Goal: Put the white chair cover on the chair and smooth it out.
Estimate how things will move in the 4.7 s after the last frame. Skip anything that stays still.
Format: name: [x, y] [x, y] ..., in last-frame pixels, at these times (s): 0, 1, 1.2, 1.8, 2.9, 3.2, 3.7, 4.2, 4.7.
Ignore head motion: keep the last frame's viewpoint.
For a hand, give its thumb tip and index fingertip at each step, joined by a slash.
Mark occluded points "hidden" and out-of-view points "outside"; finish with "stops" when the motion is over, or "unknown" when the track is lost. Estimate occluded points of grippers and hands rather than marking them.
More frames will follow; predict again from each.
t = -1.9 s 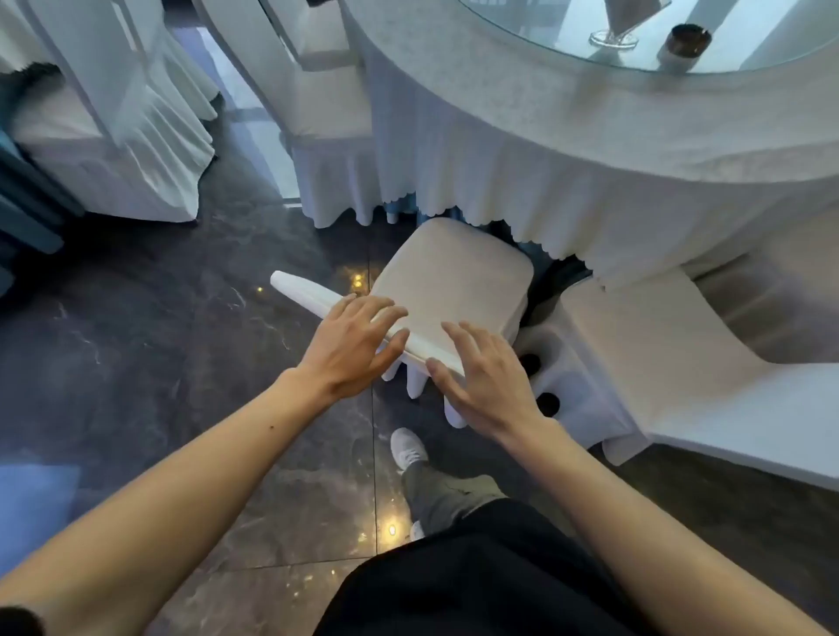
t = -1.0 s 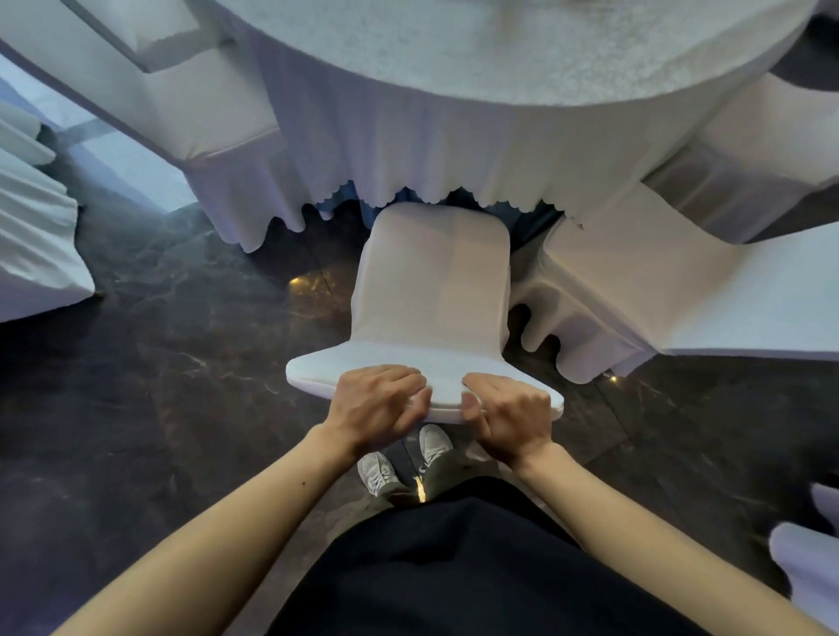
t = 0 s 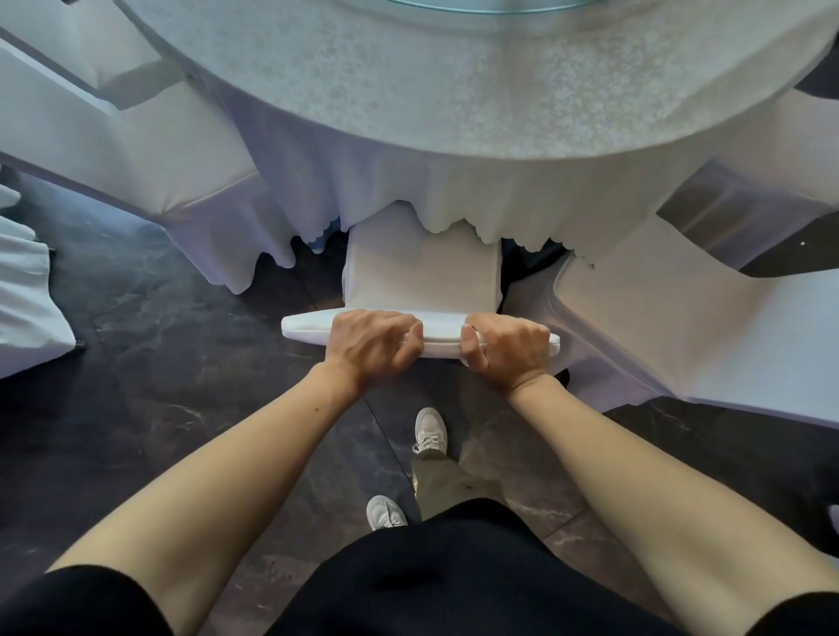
white covered banquet chair: [422, 295] [409, 282] [414, 290] stops
white covered banquet chair: [682, 334] [682, 334] [682, 334] [682, 334] [682, 334] [682, 334] [685, 311] [686, 301] [669, 258]
left hand: [412, 314]/[402, 326] [447, 356]/[437, 321] [494, 414]/[483, 369] outside outside outside outside outside outside
right hand: [469, 312]/[479, 329] [493, 345]/[498, 306] [553, 403]/[558, 350] outside outside outside outside outside outside

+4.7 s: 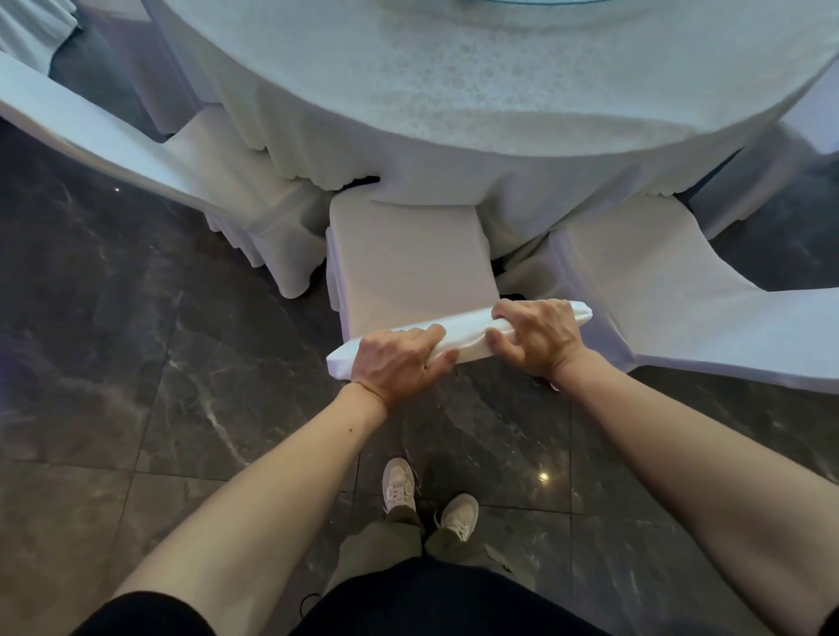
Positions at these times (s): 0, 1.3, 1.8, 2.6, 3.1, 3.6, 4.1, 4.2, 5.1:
white covered banquet chair: [426, 288] [439, 253] [428, 266] stops
white covered banquet chair: [669, 299] [669, 299] [669, 299] [669, 299] [669, 299] [674, 283] [663, 287] [662, 288] [646, 231]
left hand: [450, 335]/[433, 331] [459, 247]/[446, 242] [577, 318]/[568, 278] outside outside outside outside outside outside
right hand: [488, 321]/[508, 317] [492, 236]/[510, 237] [642, 315]/[654, 261] outside outside outside outside outside outside

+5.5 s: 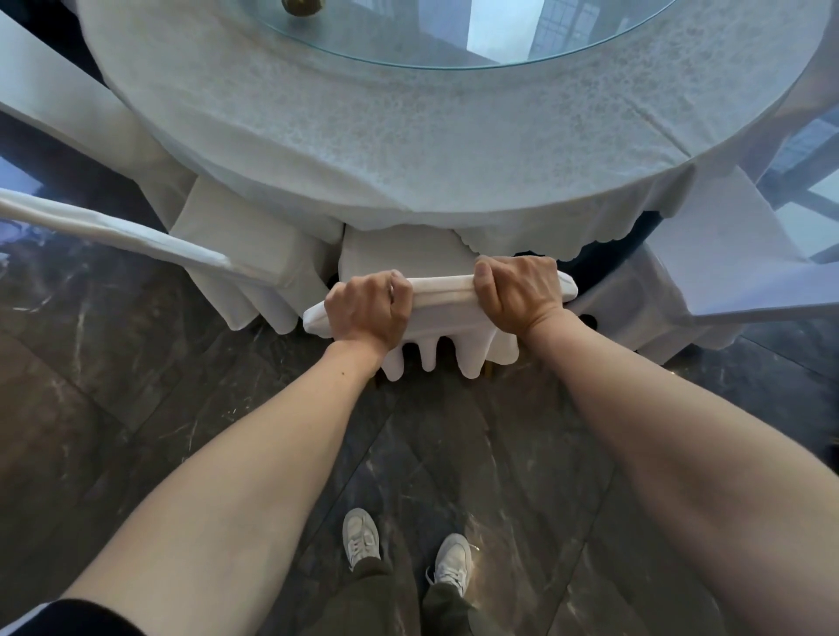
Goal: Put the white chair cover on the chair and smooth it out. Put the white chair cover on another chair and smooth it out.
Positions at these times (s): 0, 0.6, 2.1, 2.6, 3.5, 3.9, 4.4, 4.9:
white covered banquet chair: [433, 288] [430, 294] [496, 306] stops
white covered banquet chair: [721, 275] [721, 275] [721, 275] [721, 275] [721, 275] [743, 259] [763, 266] [747, 235]
left hand: [390, 270]/[388, 303] [398, 282]/[392, 295] outside outside outside outside outside outside
right hand: [484, 258]/[495, 283] [488, 272]/[490, 284] outside outside outside outside outside outside

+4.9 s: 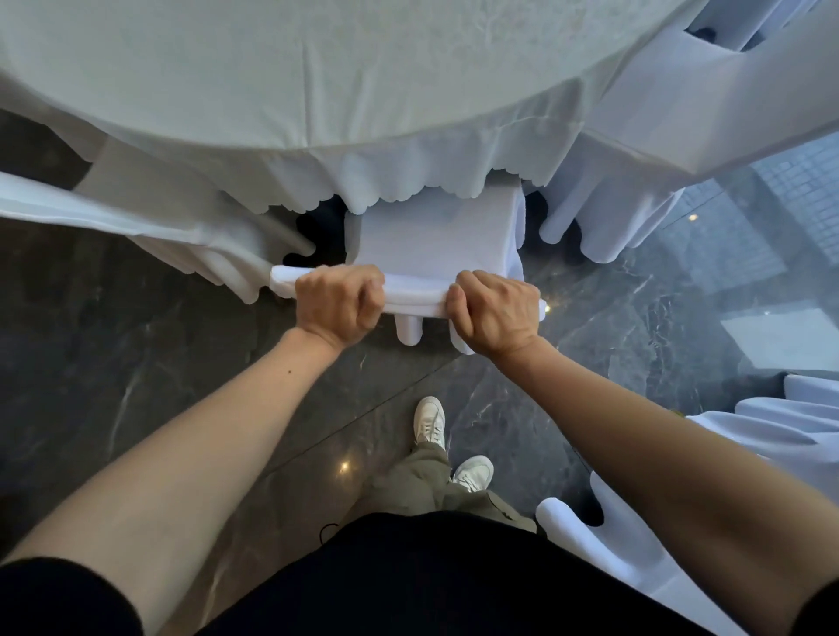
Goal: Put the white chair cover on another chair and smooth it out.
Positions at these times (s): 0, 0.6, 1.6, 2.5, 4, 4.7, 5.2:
white covered banquet chair: [426, 269] [410, 260] [411, 262] [395, 279] stops
white covered banquet chair: [669, 131] [669, 131] [669, 131] [669, 131] [669, 131] [761, 67] [720, 42]
left hand: [370, 271]/[372, 285] [329, 255]/[330, 275] [343, 262]/[340, 281] [724, 164]/[701, 141] outside outside outside
right hand: [462, 277]/[476, 301] [414, 273]/[432, 295] [438, 260]/[452, 281] [784, 172]/[779, 152] outside outside outside

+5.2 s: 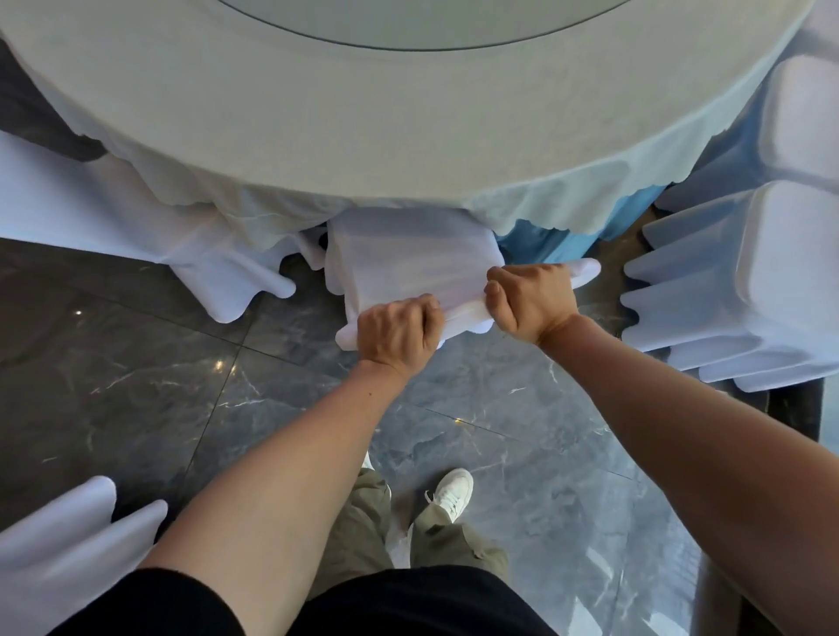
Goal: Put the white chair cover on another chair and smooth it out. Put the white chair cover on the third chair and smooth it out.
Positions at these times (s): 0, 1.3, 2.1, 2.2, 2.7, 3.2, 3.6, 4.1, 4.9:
white covered banquet chair: [433, 282] [394, 319] [385, 316] [375, 314] [370, 321] [365, 301] stops
left hand: [423, 300]/[422, 316] [277, 386]/[295, 392] [267, 383]/[275, 396] [247, 378]/[257, 389] [231, 386]/[249, 389] [211, 325]/[236, 337] [222, 328]/[240, 340] [191, 351]/[217, 323] outside
right hand: [494, 275]/[507, 293] [326, 403]/[352, 427] [372, 400]/[381, 416] [353, 399]/[361, 413] [334, 401]/[340, 407] [331, 346]/[339, 369] [335, 346]/[343, 368] [270, 356]/[293, 333] outside

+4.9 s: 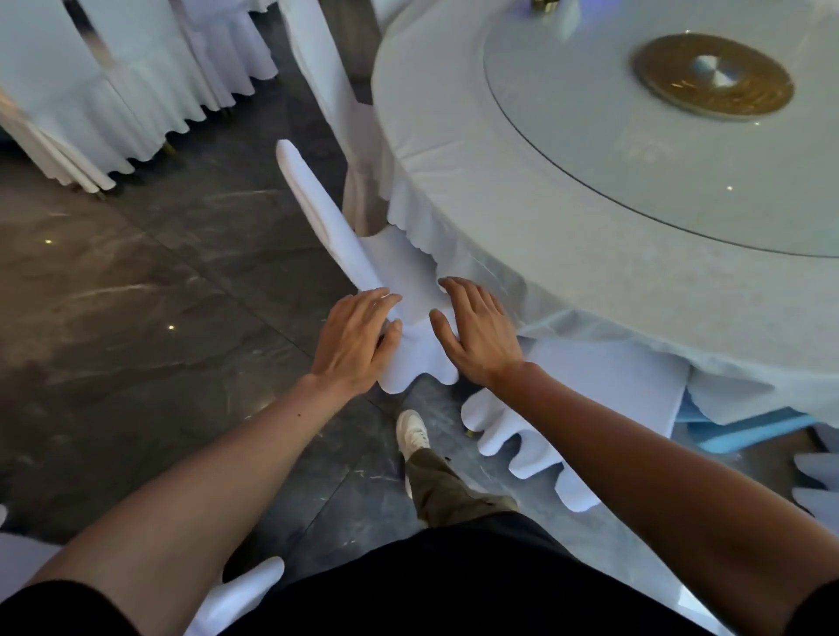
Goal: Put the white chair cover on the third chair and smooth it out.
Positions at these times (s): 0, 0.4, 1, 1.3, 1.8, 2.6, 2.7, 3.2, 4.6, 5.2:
white covered banquet chair: [380, 275] [380, 275] [385, 281] [396, 292] [397, 294] [415, 349] [416, 349] [427, 338] [423, 343] [426, 345]
left hand: [393, 312]/[392, 296] [340, 214]/[339, 211] [293, 162]/[300, 168] [286, 173]/[303, 172] [284, 180]/[303, 178] [350, 321]/[364, 307] [351, 323]/[364, 309] [373, 305]/[382, 285] [373, 314]/[389, 301] [381, 318]/[397, 303]
right hand: [432, 305]/[442, 281] [367, 210]/[377, 201] [303, 181]/[324, 188] [288, 187]/[316, 196] [293, 202]/[321, 216] [377, 336]/[405, 340] [380, 340]/[407, 343] [399, 317]/[423, 323] [406, 327]/[427, 337] [414, 335]/[436, 338]

